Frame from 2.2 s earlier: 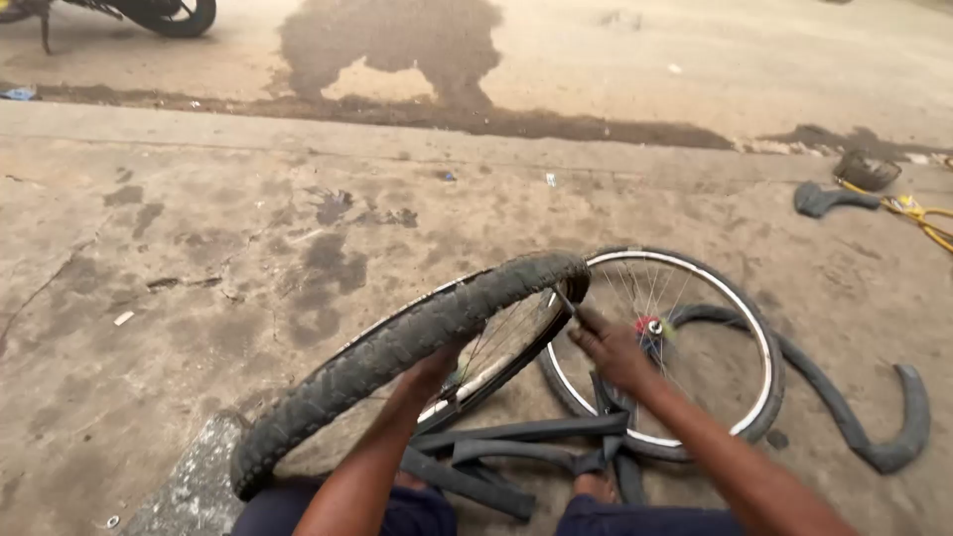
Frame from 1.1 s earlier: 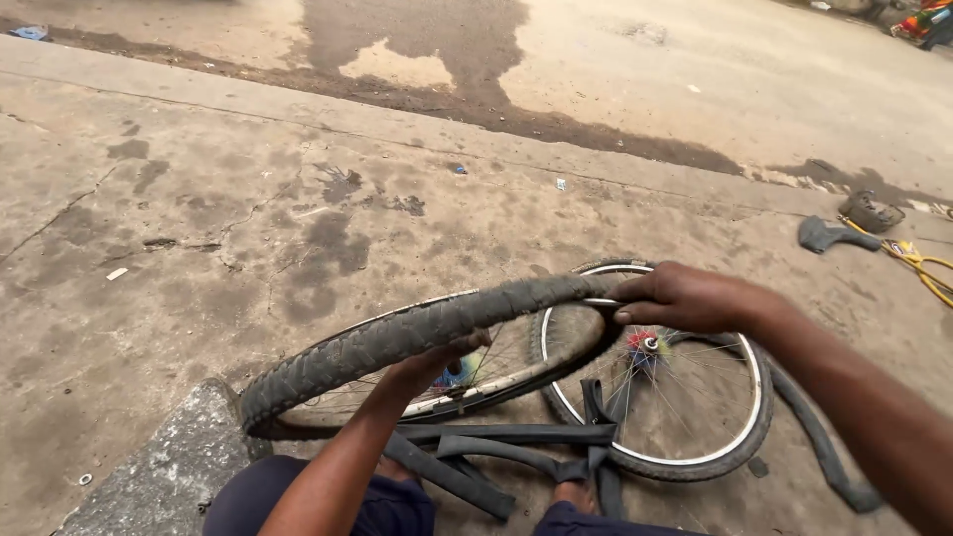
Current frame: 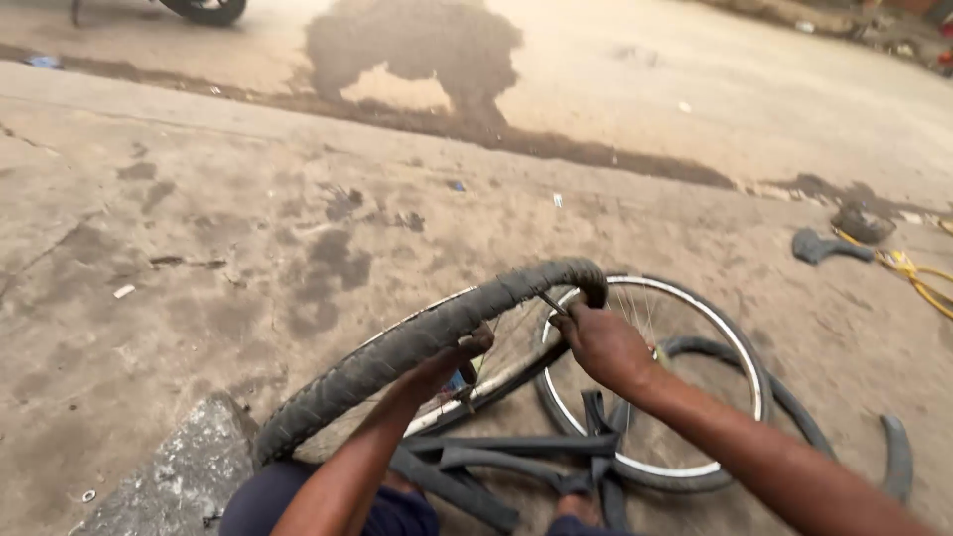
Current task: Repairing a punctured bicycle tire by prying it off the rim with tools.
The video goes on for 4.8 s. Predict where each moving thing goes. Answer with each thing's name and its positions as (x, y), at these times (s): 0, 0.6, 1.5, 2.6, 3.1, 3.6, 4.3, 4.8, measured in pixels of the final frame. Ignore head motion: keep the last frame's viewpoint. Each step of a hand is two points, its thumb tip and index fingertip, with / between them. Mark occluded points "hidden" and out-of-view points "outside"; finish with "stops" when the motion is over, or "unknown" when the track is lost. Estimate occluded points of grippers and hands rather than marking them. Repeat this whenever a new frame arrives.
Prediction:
bicycle wheel with knobby tire and rusty rim: (432, 365) (436, 371) (445, 359) (510, 399) (496, 403) (494, 383) (480, 355) (476, 345)
long metal tire lever: (557, 305) (592, 305) (602, 469) (630, 507) (611, 517) (566, 449) (504, 450) (486, 464)
left hand: (483, 345)/(484, 346) (491, 362)/(497, 348) (482, 324)/(489, 313) (519, 440)/(542, 432) (511, 444)/(533, 444) (498, 416)/(509, 417) (467, 300)/(479, 291) (474, 301)/(483, 301)
right hand: (559, 319)/(573, 318) (590, 316)/(617, 326) (592, 461)/(580, 456) (670, 522)/(671, 502) outside/(649, 497) (612, 456)/(599, 440) (502, 492)/(498, 453) (478, 508)/(481, 455)

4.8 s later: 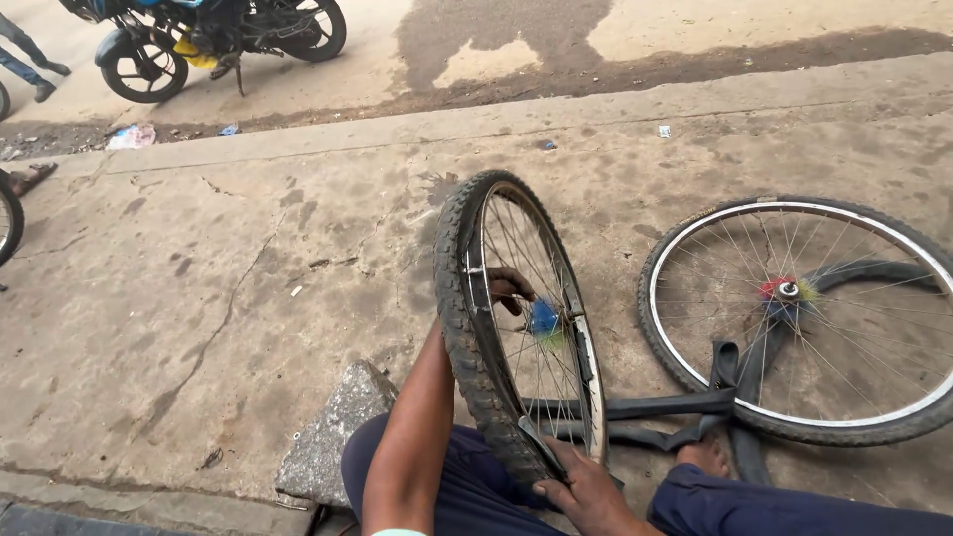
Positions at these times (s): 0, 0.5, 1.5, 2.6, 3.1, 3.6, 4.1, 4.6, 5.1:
bicycle wheel with knobby tire and rusty rim: (521, 331) (541, 307) (548, 307) (567, 318) (567, 316) (566, 320) (583, 352) (545, 318) (548, 309)
long metal tire lever: (543, 447) (520, 413) (550, 327) (652, 215) (680, 260) (640, 231) (627, 242) (658, 317) (579, 365)
left hand: (514, 287)/(527, 285) (552, 266)/(562, 256) (571, 270)/(580, 266) (606, 274)/(618, 275) (585, 279)/(597, 280) (597, 287)/(606, 289) (612, 314)/(622, 312) (576, 277)/(588, 276) (574, 271)/(583, 269)
right hand: (535, 489)/(541, 438) (517, 458)/(531, 422) (609, 383)/(574, 348) (673, 226)/(684, 224) (693, 288)/(691, 269) (671, 241)/(661, 229) (637, 253)/(636, 226) (682, 353)/(678, 334) (641, 420)/(604, 370)

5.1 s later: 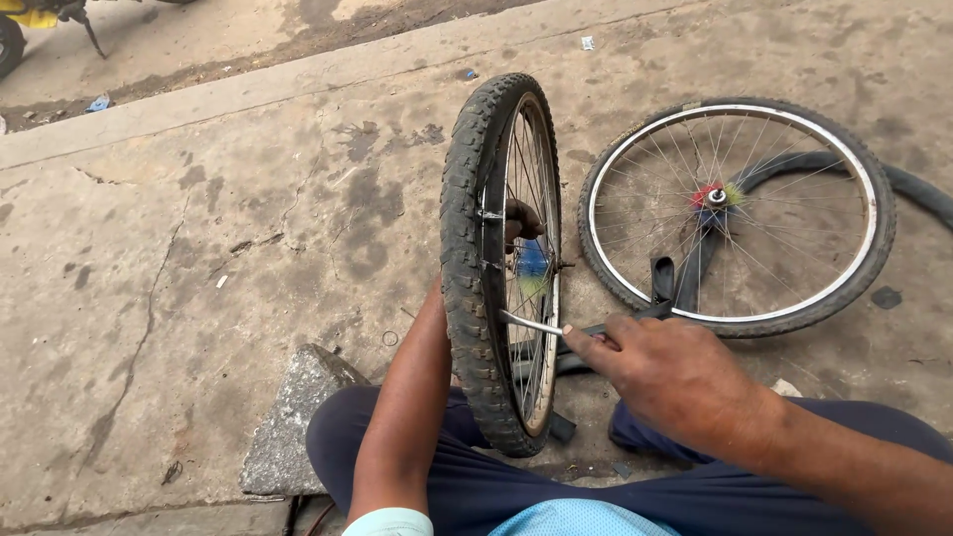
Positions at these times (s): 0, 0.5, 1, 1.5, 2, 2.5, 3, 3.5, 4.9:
bicycle wheel with knobby tire and rusty rim: (502, 268) (501, 244) (525, 291) (513, 287) (518, 287) (529, 290) (522, 279) (520, 268) (507, 296)
long metal tire lever: (541, 326) (528, 306) (527, 351) (606, 309) (595, 319) (600, 323) (614, 332) (614, 338) (548, 330)
left hand: (523, 224)/(532, 221) (523, 227)/(532, 224) (530, 219)/(543, 214) (536, 246)/(548, 242) (534, 243)/(537, 236) (483, 222)/(482, 184) (523, 212)/(472, 154) (512, 198)/(490, 135) (494, 254)/(494, 172)
right hand: (609, 371)/(567, 326) (600, 357)/(556, 320) (595, 369)/(552, 339) (617, 345)/(613, 328) (608, 350)/(603, 347) (608, 355)/(605, 354) (617, 359)/(613, 360) (617, 368)/(613, 368) (601, 376)/(575, 337)

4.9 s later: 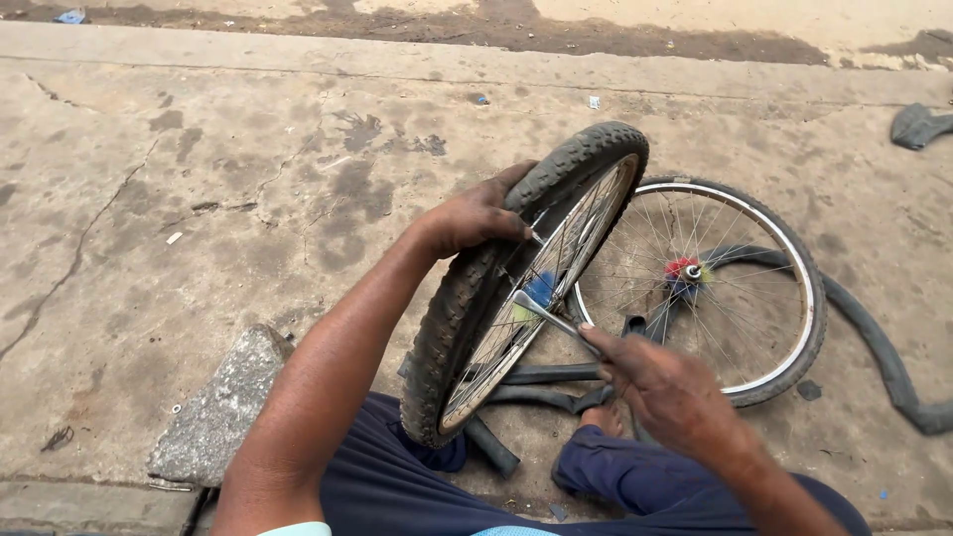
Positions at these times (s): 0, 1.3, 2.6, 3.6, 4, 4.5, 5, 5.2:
bicycle wheel with knobby tire and rusty rim: (521, 283) (522, 280) (532, 278) (554, 290) (546, 297) (545, 284) (539, 296) (541, 248)
long metal tire lever: (558, 322) (545, 341) (547, 337) (620, 293) (681, 226) (663, 204) (672, 206) (665, 158)
left hand: (523, 239)/(531, 161) (547, 242)/(570, 167) (556, 238)/(573, 172) (588, 230)/(578, 171) (587, 218)/(575, 195) (594, 217)/(572, 211) (601, 211)/(584, 203) (591, 196)/(587, 187)
right hand: (602, 373)/(584, 332) (624, 392)/(569, 332) (636, 385)/(585, 333) (636, 344)/(633, 324) (714, 253)/(708, 233) (702, 256)/(693, 236) (745, 234)/(697, 207) (705, 242)/(703, 208)

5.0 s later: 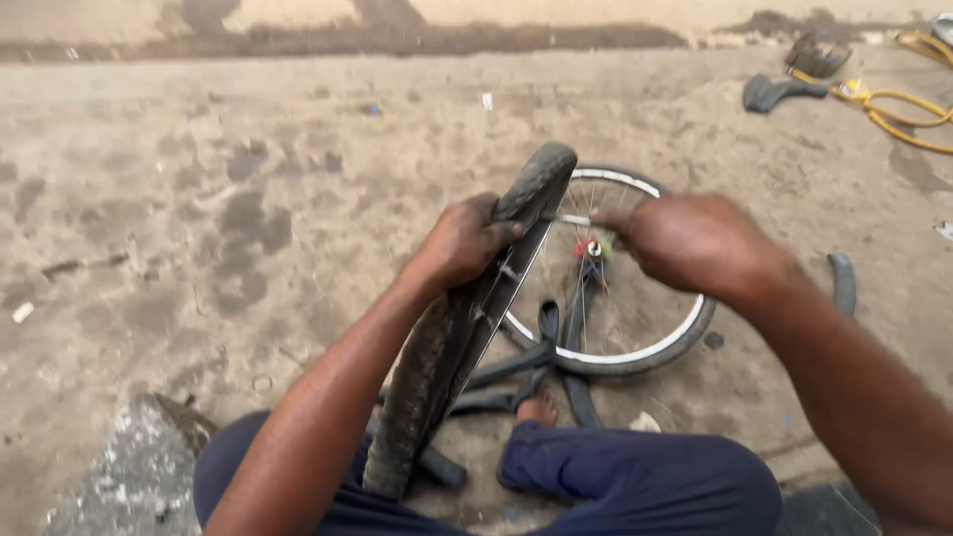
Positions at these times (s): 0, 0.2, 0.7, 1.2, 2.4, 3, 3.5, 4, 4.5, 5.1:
bicycle wheel with knobby tire and rusty rim: (469, 320) (465, 273) (471, 314) (473, 296) (519, 312) (536, 325) (525, 325) (535, 317) (540, 306) (519, 329)
long metal tire lever: (575, 220) (564, 177) (509, 355) (497, 369) (541, 427) (559, 411) (527, 393) (550, 409) (566, 392) (511, 402)
left hand: (515, 232)/(499, 226) (504, 218)/(500, 210) (512, 221)/(508, 214) (503, 209)/(503, 205) (549, 231)/(550, 224) (571, 236)/(565, 226) (553, 230)/(547, 211) (566, 225)/(565, 204) (575, 216)/(571, 211) (540, 228)/(539, 212)
right hand: (638, 239)/(596, 220) (610, 249)/(603, 219) (586, 391)/(540, 351) (571, 411)/(522, 370) (611, 465)/(558, 421) (640, 475)/(586, 407) (573, 440)/(550, 399) (630, 454)/(575, 397) (657, 455)/(600, 388) (564, 438)/(539, 407)

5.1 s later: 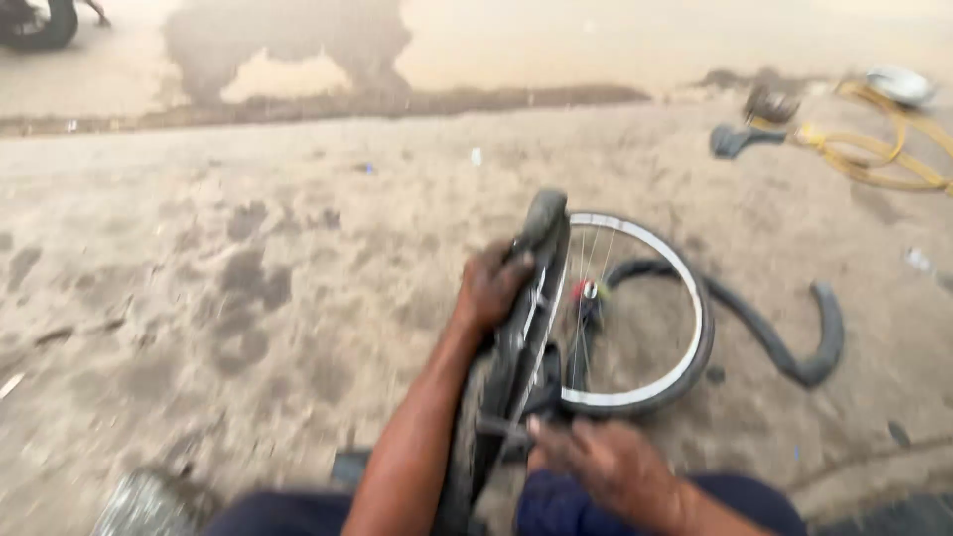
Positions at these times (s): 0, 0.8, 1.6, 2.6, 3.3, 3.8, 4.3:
bicycle wheel with knobby tire and rusty rim: (511, 357) (497, 348) (446, 369) (447, 355) (458, 346) stops
long metal tire lever: (509, 429) (519, 419) (570, 336) hidden hidden (465, 366) (470, 308)
left hand: (525, 258)/(522, 244) (507, 250)/(505, 245) (457, 249)/(431, 233) (460, 233)/(424, 226) (488, 207)/(445, 226) (478, 220)/(453, 235) (466, 212)/(453, 238)
right hand: (564, 462)/(539, 430) (595, 450)/(535, 403) (572, 376)/(570, 377) (432, 354)/(433, 356) (426, 344)/(425, 340) (454, 372)/(458, 359) (445, 338)/(451, 306)

